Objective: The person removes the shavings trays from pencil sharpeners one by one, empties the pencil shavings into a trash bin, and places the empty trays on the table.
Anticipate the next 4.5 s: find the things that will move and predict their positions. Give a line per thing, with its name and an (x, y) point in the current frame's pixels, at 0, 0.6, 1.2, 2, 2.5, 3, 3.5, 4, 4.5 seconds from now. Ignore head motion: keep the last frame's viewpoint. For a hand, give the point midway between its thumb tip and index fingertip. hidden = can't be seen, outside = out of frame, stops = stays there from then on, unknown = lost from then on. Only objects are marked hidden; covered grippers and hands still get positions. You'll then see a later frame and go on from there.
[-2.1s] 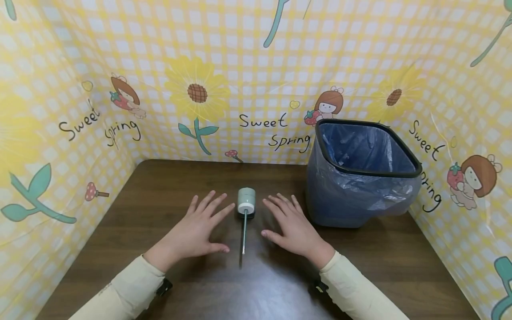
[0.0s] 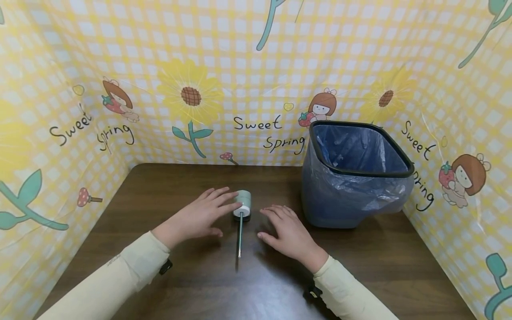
left hand: (224, 218) (227, 216) (229, 214) (233, 208) (234, 206) stops

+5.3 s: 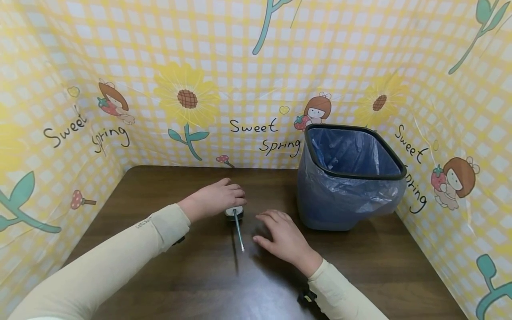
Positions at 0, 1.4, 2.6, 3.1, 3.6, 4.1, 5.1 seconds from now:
mint green pencil sharpener with pencil: (234, 209) (228, 210) (224, 204) stops
left hand: (228, 203) (221, 206) (215, 203) stops

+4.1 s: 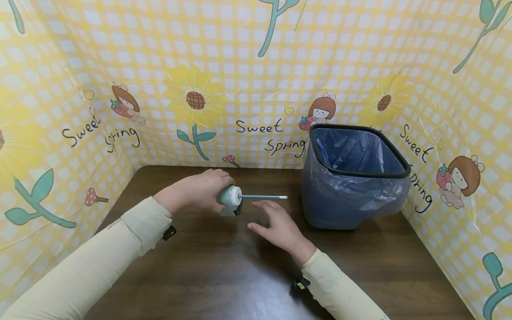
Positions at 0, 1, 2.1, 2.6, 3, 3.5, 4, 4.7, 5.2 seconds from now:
right hand: (243, 213) (238, 209) (233, 204) (233, 205) stops

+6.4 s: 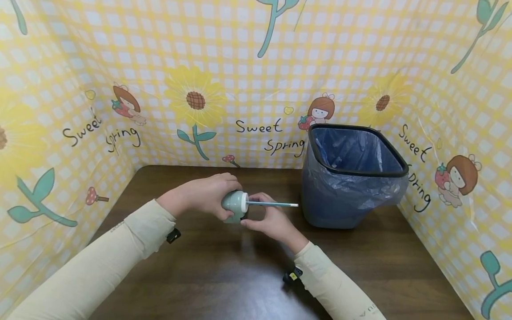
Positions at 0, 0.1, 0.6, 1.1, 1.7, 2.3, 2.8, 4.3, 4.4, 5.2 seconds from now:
mint green pencil sharpener with pencil: (234, 204) (235, 204) (233, 205) (231, 204) (230, 204) (229, 204) (229, 204) (222, 203) (221, 202) (220, 198)
left hand: (230, 203) (230, 203) (229, 204) (227, 203) (226, 202) (225, 202) (225, 202) (218, 200) (218, 200) (216, 196)

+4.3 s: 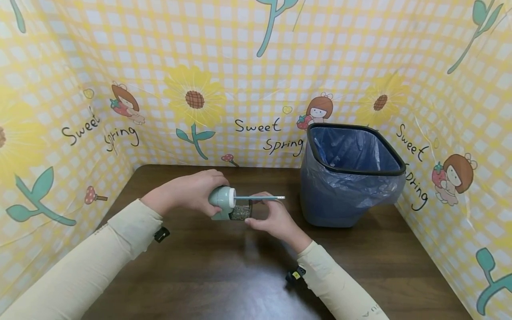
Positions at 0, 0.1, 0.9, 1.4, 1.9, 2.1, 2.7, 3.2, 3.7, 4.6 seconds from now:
mint green pencil sharpener with pencil: (222, 202) (221, 201) (219, 197) (220, 196) (220, 198) (220, 199) (220, 202) (221, 206) (221, 210) (220, 217)
left hand: (218, 199) (217, 198) (215, 195) (216, 194) (216, 196) (216, 196) (215, 199) (216, 203) (216, 205) (215, 212)

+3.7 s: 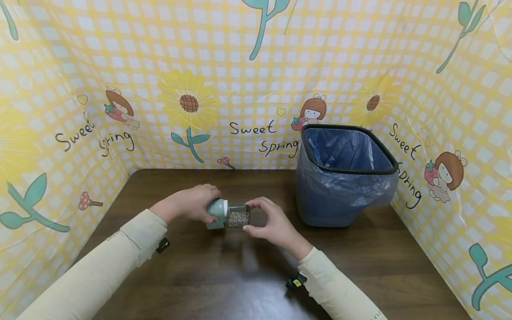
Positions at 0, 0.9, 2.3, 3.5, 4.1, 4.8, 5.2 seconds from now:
mint green pencil sharpener with pencil: (217, 212) (217, 219) (218, 223) stops
translucent shavings tray: (237, 217) (237, 217) (239, 219) (248, 210) (255, 196) (264, 181) (269, 174)
left hand: (212, 208) (211, 214) (214, 220) stops
right hand: (237, 216) (236, 216) (238, 216) (247, 207) (254, 194) (263, 180) (268, 173)

